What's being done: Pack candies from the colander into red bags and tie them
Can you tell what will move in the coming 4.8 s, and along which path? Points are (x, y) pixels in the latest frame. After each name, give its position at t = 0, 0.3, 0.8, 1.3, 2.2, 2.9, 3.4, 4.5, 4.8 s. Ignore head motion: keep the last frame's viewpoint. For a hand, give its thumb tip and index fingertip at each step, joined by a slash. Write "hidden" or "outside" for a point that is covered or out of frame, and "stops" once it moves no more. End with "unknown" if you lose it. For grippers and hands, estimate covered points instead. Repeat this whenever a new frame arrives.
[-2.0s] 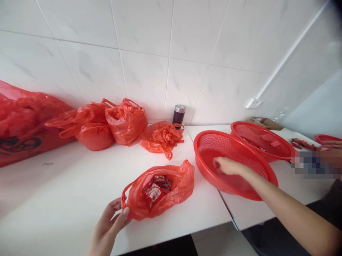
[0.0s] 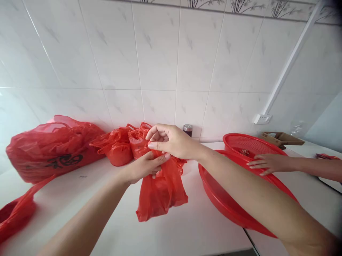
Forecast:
red plastic bag: (160, 191) (158, 190) (156, 192) (159, 208) (157, 200) (158, 192) (159, 191) (105, 201) (50, 198)
left hand: (170, 157)/(162, 166) (160, 150)/(156, 167) (147, 176)/(156, 175) (150, 185)/(159, 175) (142, 186)/(145, 187) (145, 179)/(145, 183) (141, 182)/(141, 183) (108, 185)/(105, 186) (76, 197)/(69, 191)
right hand: (151, 145)/(149, 141) (168, 152)/(166, 151) (162, 156)/(156, 155) (162, 173)/(160, 178) (170, 180)/(172, 181) (172, 177)/(173, 177) (178, 175)/(177, 174) (178, 174)/(182, 171) (178, 175)/(180, 172)

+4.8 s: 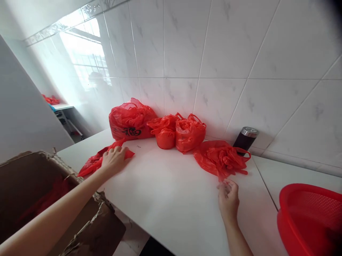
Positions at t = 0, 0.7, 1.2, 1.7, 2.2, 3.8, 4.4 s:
red plastic bag: (122, 152) (129, 155) stops
red plastic bag: hidden (224, 153) (258, 133) (209, 178) (207, 201) (181, 218) (198, 197)
left hand: (134, 159)/(131, 152) (217, 178)/(220, 167) (219, 164)/(220, 157) (189, 166)/(189, 166) (199, 193)/(195, 188) (172, 200)/(172, 203) (179, 201)/(182, 195)
right hand: (221, 183)/(224, 181) (236, 155)/(238, 156) (281, 153)/(273, 155) (241, 210)/(237, 209) (218, 201)/(220, 189) (204, 223)/(197, 215) (228, 206)/(228, 194)

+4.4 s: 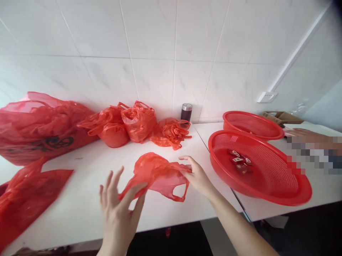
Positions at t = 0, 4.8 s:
red plastic bag: (158, 176) (184, 188)
left hand: (141, 190)/(143, 183) (147, 203)/(148, 204)
right hand: (181, 169)/(179, 160) (211, 146)/(212, 143)

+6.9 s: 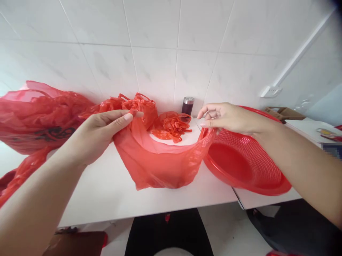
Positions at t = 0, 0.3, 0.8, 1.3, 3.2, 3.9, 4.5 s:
red plastic bag: (163, 162) (166, 149) (146, 168) (160, 154) (158, 161) (158, 162) (154, 158)
left hand: (130, 116)/(136, 113) (128, 106)/(136, 114) (163, 111)/(149, 126) (158, 142)/(161, 147) (148, 151)/(145, 153) (141, 156)/(142, 157) (130, 156)/(133, 165)
right hand: (200, 121)/(201, 117) (193, 114)/(190, 105) (152, 108)/(150, 103) (165, 124)/(159, 124) unknown

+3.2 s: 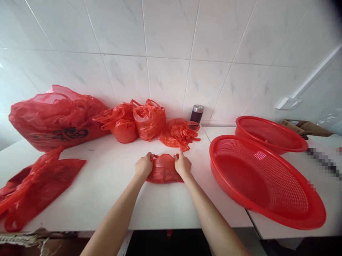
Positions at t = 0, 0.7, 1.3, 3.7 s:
red plastic bag: (164, 169) (164, 170) (162, 167) (169, 181)
left hand: (155, 158)/(151, 160) (147, 162)/(149, 164) (138, 163)/(140, 172) unknown

